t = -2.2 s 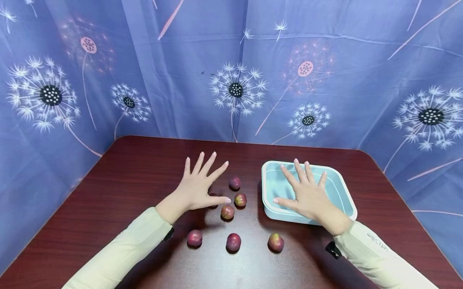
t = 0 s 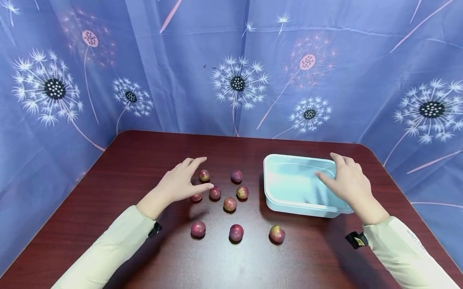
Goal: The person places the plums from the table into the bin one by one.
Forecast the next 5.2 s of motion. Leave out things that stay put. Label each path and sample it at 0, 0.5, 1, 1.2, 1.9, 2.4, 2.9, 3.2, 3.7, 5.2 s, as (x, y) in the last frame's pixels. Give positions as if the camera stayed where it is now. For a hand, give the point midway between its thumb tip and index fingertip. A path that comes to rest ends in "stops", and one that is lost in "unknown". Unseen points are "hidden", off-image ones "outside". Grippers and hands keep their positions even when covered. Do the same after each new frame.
left hand: (211, 172) (204, 178) (201, 179) (199, 180) (197, 184) (200, 187) (202, 190) (202, 192) (201, 192) (202, 189)
right hand: (326, 163) (337, 164) (346, 166) (347, 168) (346, 177) (347, 181) (344, 181) (342, 181) (339, 181) (338, 180)

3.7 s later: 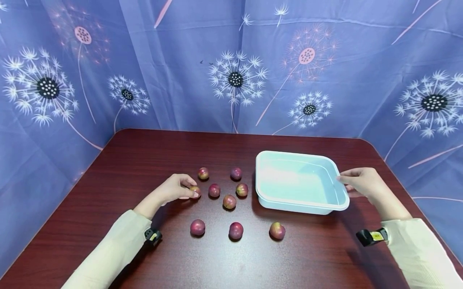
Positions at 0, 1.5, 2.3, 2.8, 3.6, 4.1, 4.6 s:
red and yellow plum: (195, 193) (196, 188) (200, 185) (207, 181) (221, 175) (233, 172) (245, 168)
left hand: (200, 191) (201, 187) (204, 183) (210, 180) (225, 174) (236, 170) (249, 167)

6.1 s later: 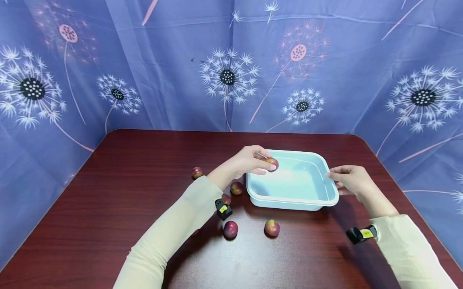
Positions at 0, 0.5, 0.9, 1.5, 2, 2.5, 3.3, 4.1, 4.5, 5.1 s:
red and yellow plum: (271, 165) (280, 169) (281, 175) (281, 183) (279, 189) (278, 192) (275, 189) stops
left hand: (276, 162) (284, 167) (286, 174) (287, 183) (284, 189) (283, 191) (283, 179) (274, 168) (266, 164) (253, 160)

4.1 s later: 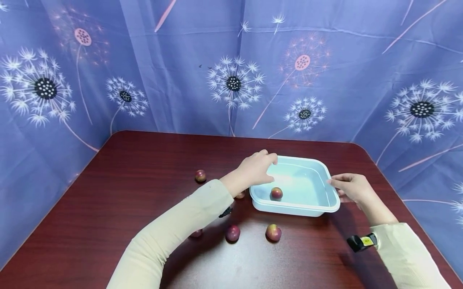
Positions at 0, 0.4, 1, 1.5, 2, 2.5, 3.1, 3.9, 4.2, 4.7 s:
left hand: (277, 172) (270, 168) (257, 164) (242, 161) (230, 162) (219, 165) (212, 168) (210, 172) stops

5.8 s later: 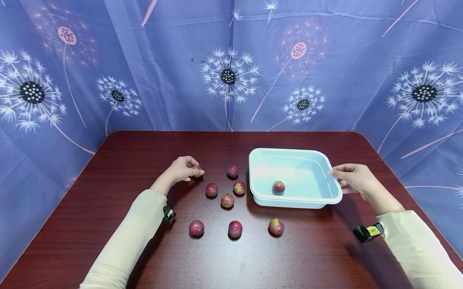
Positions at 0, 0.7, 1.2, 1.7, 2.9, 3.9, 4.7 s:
red and yellow plum: (197, 171) (200, 170) (207, 171) (219, 171) (228, 164) (248, 164) (266, 166)
left hand: (203, 170) (207, 168) (214, 168) (225, 167) (238, 159) (257, 159) (272, 164)

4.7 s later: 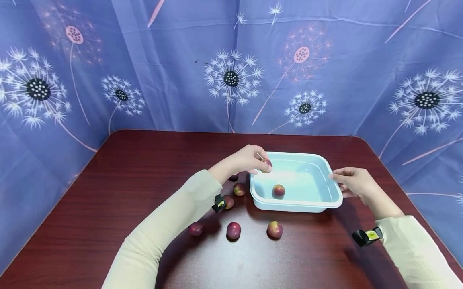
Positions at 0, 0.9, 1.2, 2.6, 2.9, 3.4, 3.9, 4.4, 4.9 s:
red and yellow plum: (266, 166) (272, 165) (277, 166) (288, 170) (300, 170) stops
left hand: (272, 166) (281, 171) (286, 174) (285, 177) (286, 175) (286, 171) (287, 166) (281, 162) (274, 159)

